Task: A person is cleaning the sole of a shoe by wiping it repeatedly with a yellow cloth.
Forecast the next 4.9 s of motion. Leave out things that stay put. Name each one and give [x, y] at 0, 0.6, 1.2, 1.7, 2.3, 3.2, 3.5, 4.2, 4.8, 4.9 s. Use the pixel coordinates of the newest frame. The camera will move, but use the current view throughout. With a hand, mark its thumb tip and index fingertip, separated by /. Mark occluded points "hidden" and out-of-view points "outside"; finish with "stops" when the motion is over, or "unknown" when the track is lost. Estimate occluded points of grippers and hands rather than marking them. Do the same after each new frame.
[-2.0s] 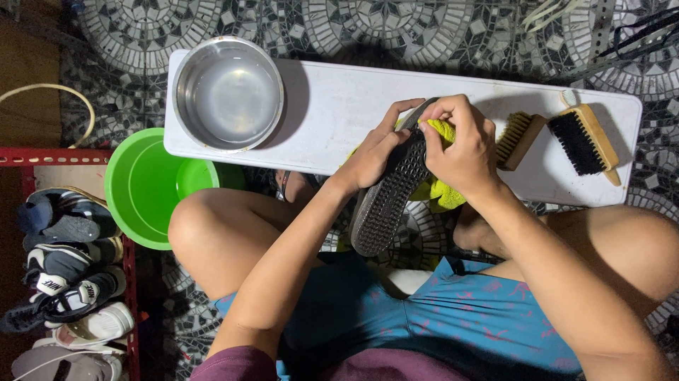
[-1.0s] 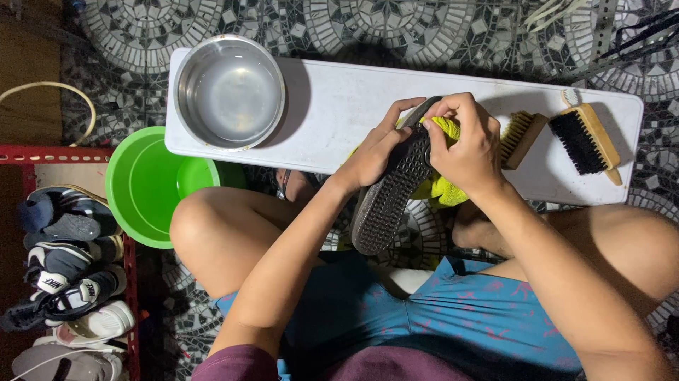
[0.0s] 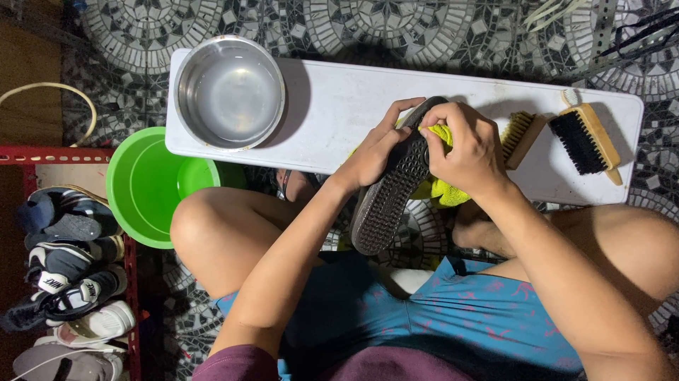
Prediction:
left hand: [406, 134]/[425, 98] [400, 116]/[426, 96] [401, 112]/[426, 94] stops
right hand: [427, 127]/[431, 127] [420, 130]/[427, 136] [418, 131]/[424, 138] [429, 119]/[432, 119] [415, 126]/[423, 125] [434, 116]/[438, 112] [434, 117]/[443, 110] [427, 133]/[433, 128] stops

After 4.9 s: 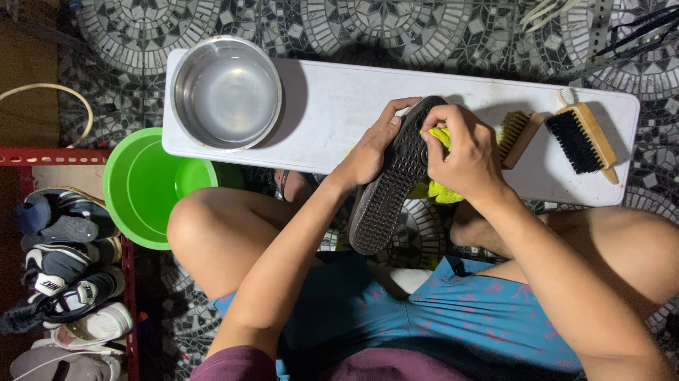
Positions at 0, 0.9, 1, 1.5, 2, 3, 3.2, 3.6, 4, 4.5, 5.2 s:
sneaker with dark treaded sole: [394, 178] [391, 179] [391, 177] [395, 164] [397, 158] stops
left hand: [400, 111]/[424, 95] [399, 113]/[425, 95] [398, 113]/[424, 95] [378, 104]/[404, 87] [368, 101]/[392, 85] [386, 102]/[401, 93] stops
right hand: [427, 130]/[429, 127] [414, 129]/[425, 133] [415, 130]/[425, 135] [444, 114]/[458, 108] [439, 130]/[449, 123] [425, 122]/[436, 122] [434, 117]/[444, 117] [430, 135]/[439, 134] [429, 122]/[440, 125] [427, 122]/[442, 126] [441, 139]/[447, 134]

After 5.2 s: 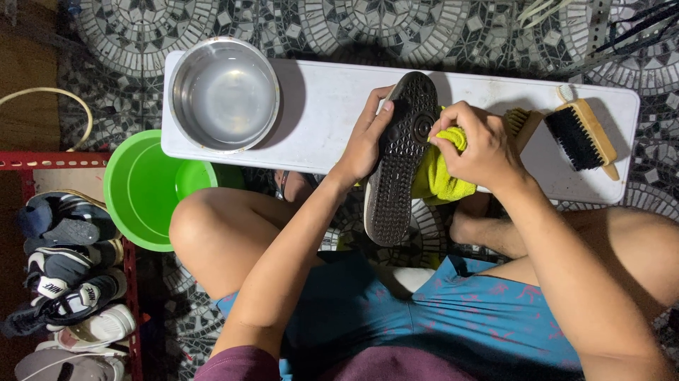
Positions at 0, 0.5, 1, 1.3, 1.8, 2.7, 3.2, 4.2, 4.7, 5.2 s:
left hand: [386, 99]/[403, 92] [387, 98]/[406, 90] [389, 104]/[404, 96] stops
right hand: [438, 137]/[445, 132] [432, 115]/[447, 118] [442, 102]/[461, 91] [441, 98]/[466, 93] [442, 99]/[463, 98] [437, 111]/[449, 98] [432, 116]/[442, 107] [438, 116]/[447, 101] [430, 121]/[440, 107] [431, 118]/[440, 104]

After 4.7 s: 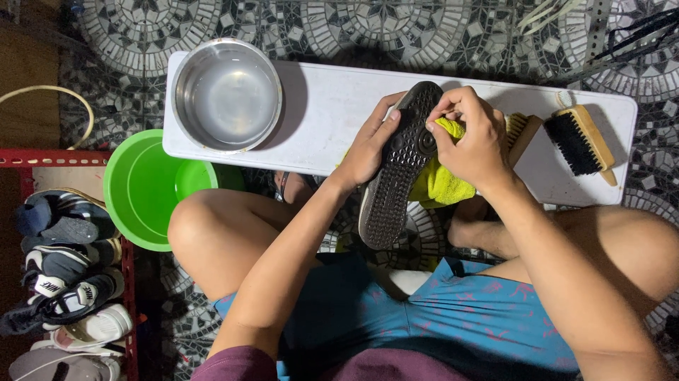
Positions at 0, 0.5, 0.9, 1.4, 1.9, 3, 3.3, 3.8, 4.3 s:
right hand: [432, 125]/[442, 111] [433, 121]/[442, 108] [420, 123]/[435, 118] [430, 114]/[442, 108] [429, 117]/[441, 106] [449, 109]/[449, 101] [445, 112]/[449, 107] [445, 114]/[442, 106] [448, 117]/[452, 96]

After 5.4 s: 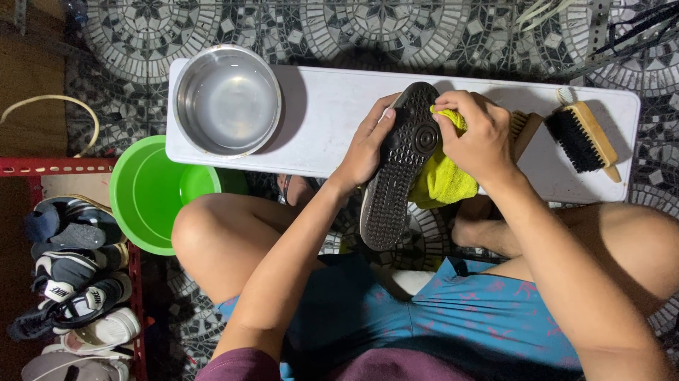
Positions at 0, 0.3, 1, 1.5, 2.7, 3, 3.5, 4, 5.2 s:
yellow cloth: [442, 169] [443, 174] [445, 170] [435, 170] [429, 161] [435, 148] [428, 167] [430, 162] [431, 148]
left hand: [393, 108]/[409, 93] [393, 110]/[410, 93] [393, 108]/[410, 93] [363, 97]/[383, 83] [368, 99]/[384, 80] stops
right hand: [438, 112]/[438, 105] [444, 107]/[438, 106] [437, 122]/[436, 109] [425, 147]/[418, 139] [406, 171]/[401, 171] [402, 184]/[398, 193] [398, 162]/[393, 164] [401, 172]/[400, 170] [393, 174]/[390, 176]

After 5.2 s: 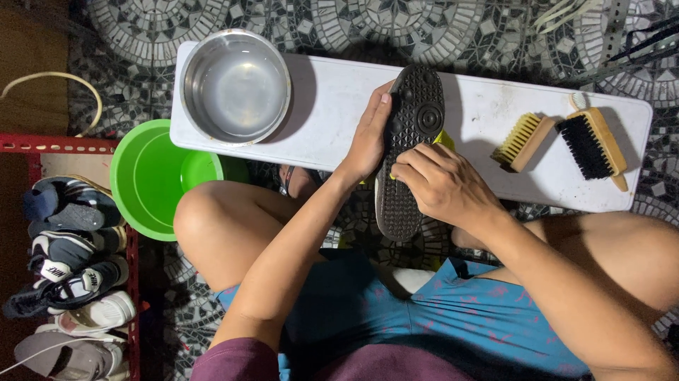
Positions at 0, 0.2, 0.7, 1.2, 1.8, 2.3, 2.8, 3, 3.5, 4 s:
yellow cloth: [441, 146] [442, 144] [440, 145] [442, 144] [443, 145] [445, 173] [445, 178] stops
left hand: [384, 94]/[401, 77] [383, 94]/[401, 77] [386, 94]/[402, 76] [387, 96]/[402, 78] [387, 95]/[403, 78] [390, 92]/[405, 76] [391, 96]/[403, 78] stops
right hand: [400, 170]/[398, 173] [401, 171]/[396, 173] [402, 167]/[401, 172] [398, 170]/[396, 173] [401, 176]/[399, 179] [442, 119]/[438, 121] [441, 131]/[441, 132] [438, 124]/[431, 129] [442, 112]/[442, 114] [435, 121]/[434, 126]

